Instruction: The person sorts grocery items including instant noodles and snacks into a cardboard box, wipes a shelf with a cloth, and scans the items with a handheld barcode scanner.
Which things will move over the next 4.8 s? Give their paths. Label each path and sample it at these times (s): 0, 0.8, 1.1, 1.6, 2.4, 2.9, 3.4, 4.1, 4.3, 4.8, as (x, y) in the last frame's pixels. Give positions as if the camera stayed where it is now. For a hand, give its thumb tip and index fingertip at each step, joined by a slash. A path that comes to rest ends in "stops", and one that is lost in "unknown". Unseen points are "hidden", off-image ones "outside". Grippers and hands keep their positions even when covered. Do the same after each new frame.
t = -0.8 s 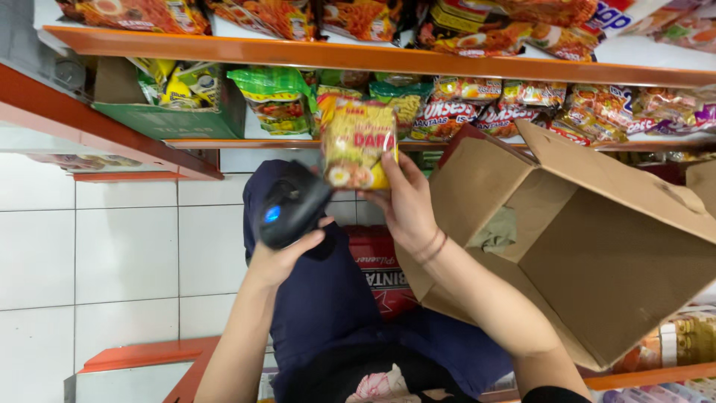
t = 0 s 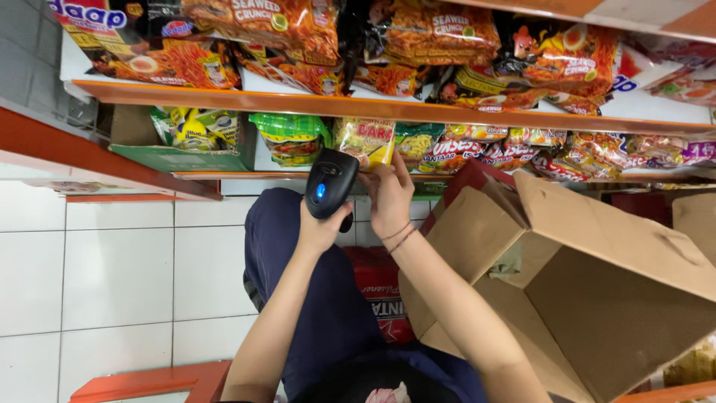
yellow instant noodle packet: (365, 141) (373, 132) (372, 126) (357, 141) stops
black handheld barcode scanner: (329, 186) (355, 175) (348, 174) (359, 205) (464, 287) (454, 278) (464, 281) (516, 324) (517, 327) (538, 352)
open brown cardboard box: (559, 285) (559, 285) (559, 285) (559, 285) (559, 285) (559, 285) (559, 285) (559, 285) (551, 318) (568, 357)
black and white checkered cloth: hidden hidden hidden (468, 274) (468, 274) (495, 302) (536, 314) (580, 343) (578, 348) outside
left hand: (350, 204)/(344, 197) (366, 192)/(359, 163) (359, 191)/(354, 164) (382, 231)/(377, 215) (467, 312)/(455, 289) (458, 302)/(452, 293) (470, 306)/(461, 288) (492, 322)/(500, 305) (456, 297)/(457, 263) (467, 344)/(466, 293)
right hand: (380, 163)/(386, 145) (392, 157)/(398, 145) (387, 155)/(394, 134) (438, 212)/(440, 188) (466, 277)/(480, 256) (440, 274)/(455, 252) (471, 288)/(470, 286) (497, 334)/(509, 313) (496, 338)/(509, 319) (510, 368)/(521, 344)

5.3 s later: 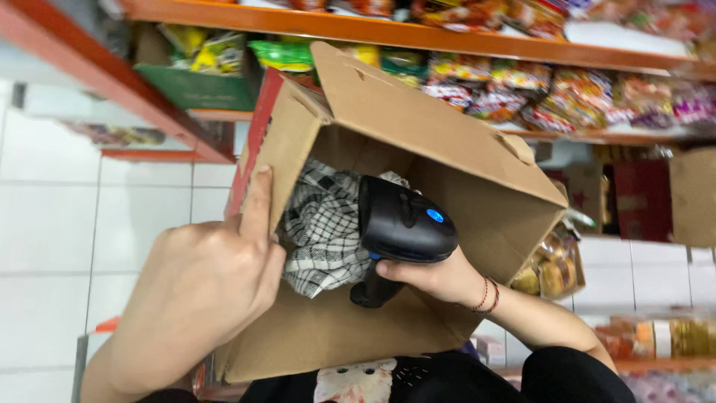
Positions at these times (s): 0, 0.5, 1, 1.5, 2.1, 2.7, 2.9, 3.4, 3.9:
black handheld barcode scanner: (401, 227) (281, 246) (125, 247) (95, 223) (163, 223) (155, 220) (158, 213) (257, 174) (445, 245)
open brown cardboard box: (386, 218) (253, 210) (110, 244) (115, 271) (143, 251) (146, 255) (119, 244) stops
black and white checkered cloth: (327, 227) outside outside outside outside outside outside (36, 207) (434, 251)
left hand: (269, 241)/(253, 169) (71, 315)/(15, 245) outside outside (59, 241)/(54, 224) (93, 227)/(82, 209) (106, 214)/(105, 201) (185, 233)/(168, 185) (401, 270)/(406, 216)
right hand: (384, 271)/(382, 238) (285, 307)/(268, 276) (137, 305)/(113, 270) (101, 256)/(92, 238) (160, 245)/(163, 234) (147, 240)/(151, 230) (151, 236)/(152, 224) (244, 208)/(243, 179) (409, 261)/(420, 221)

